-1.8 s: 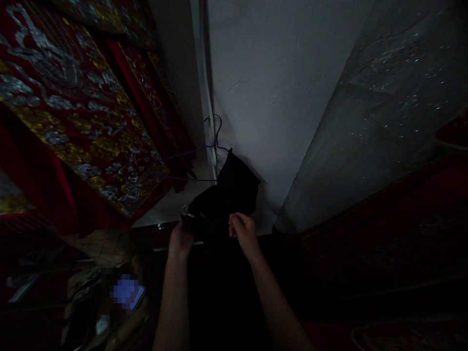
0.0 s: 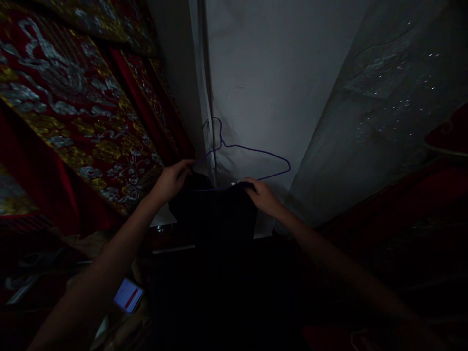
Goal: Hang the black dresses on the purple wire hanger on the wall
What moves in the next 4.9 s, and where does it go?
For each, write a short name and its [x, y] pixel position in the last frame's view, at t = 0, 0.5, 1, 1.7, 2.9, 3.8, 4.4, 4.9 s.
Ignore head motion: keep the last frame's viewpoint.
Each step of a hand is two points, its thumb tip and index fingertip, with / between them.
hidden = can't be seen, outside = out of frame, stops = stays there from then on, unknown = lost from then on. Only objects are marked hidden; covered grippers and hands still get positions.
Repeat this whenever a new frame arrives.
black dress: [216, 249] [233, 239] [228, 236] [212, 266] [225, 236] [219, 239] [219, 243] [215, 243]
purple wire hanger: [228, 167] [223, 162] [221, 162] [195, 180] [213, 168] [208, 170] stops
left hand: [190, 173]/[195, 166] [187, 166]/[190, 166] [185, 169]/[187, 167] [199, 184]/[207, 188] [213, 219]/[215, 212] [218, 244]/[215, 236] [216, 245]/[212, 241] [214, 246]/[209, 242]
right hand: [244, 186]/[242, 187] [274, 156]/[275, 162] unknown

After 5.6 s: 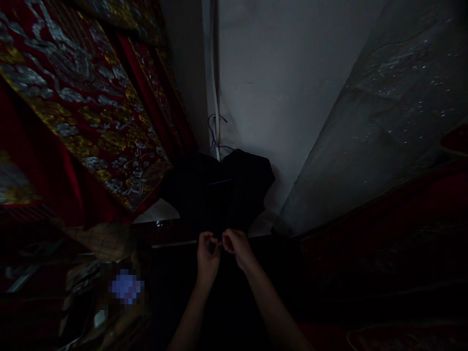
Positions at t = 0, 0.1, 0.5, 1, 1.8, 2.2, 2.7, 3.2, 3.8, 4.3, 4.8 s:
black dress: [219, 239] [218, 238] [222, 238] [220, 241] [212, 242] [225, 275] [227, 253] [219, 249] [222, 236] [237, 236] [228, 233]
purple wire hanger: [217, 165] [217, 165] [217, 165] [217, 165] [217, 165] [217, 165] [217, 165] [221, 165] [222, 161] stops
left hand: [219, 243]/[213, 237] [221, 241]/[215, 236] [223, 219]/[224, 209] [220, 173]/[225, 172] [172, 215]/[177, 210] [216, 216]/[217, 218] [216, 242]/[218, 244] [177, 204]/[176, 210] [179, 172]/[189, 166] [195, 161]/[197, 160] [188, 164]/[187, 163]
right hand: [223, 230]/[222, 240] [227, 203]/[226, 210] [229, 173]/[228, 182] [231, 183]/[229, 191] [226, 228]/[225, 238] [218, 232]/[217, 218] [233, 184]/[224, 178] [238, 176]/[246, 183] [262, 161]/[259, 153] unknown

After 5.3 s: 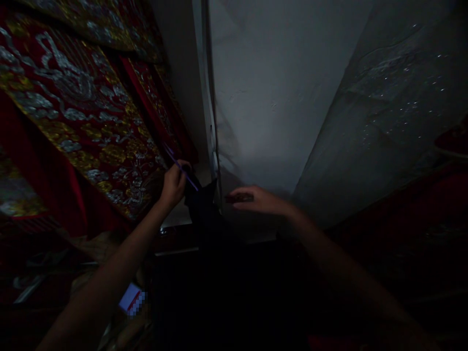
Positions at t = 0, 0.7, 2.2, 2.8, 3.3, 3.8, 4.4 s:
black dress: [214, 249] [220, 242] [223, 244] [220, 244] [220, 242] [214, 255] [230, 273]
purple wire hanger: [184, 172] [232, 179] [220, 171] stops
right hand: [236, 206]/[227, 197] [247, 196]/[256, 169] [225, 237]/[225, 247] [226, 173]/[223, 184] [223, 197]/[223, 206] [226, 229]/[226, 240] [231, 226]/[228, 232]

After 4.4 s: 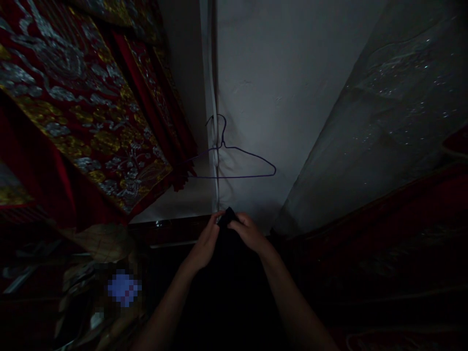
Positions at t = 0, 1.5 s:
black dress: [227, 268] [215, 248]
purple wire hanger: [224, 163] [225, 173]
left hand: [219, 226]/[225, 219] [180, 176]/[183, 175]
right hand: [229, 222]/[226, 227] [237, 200]/[232, 201]

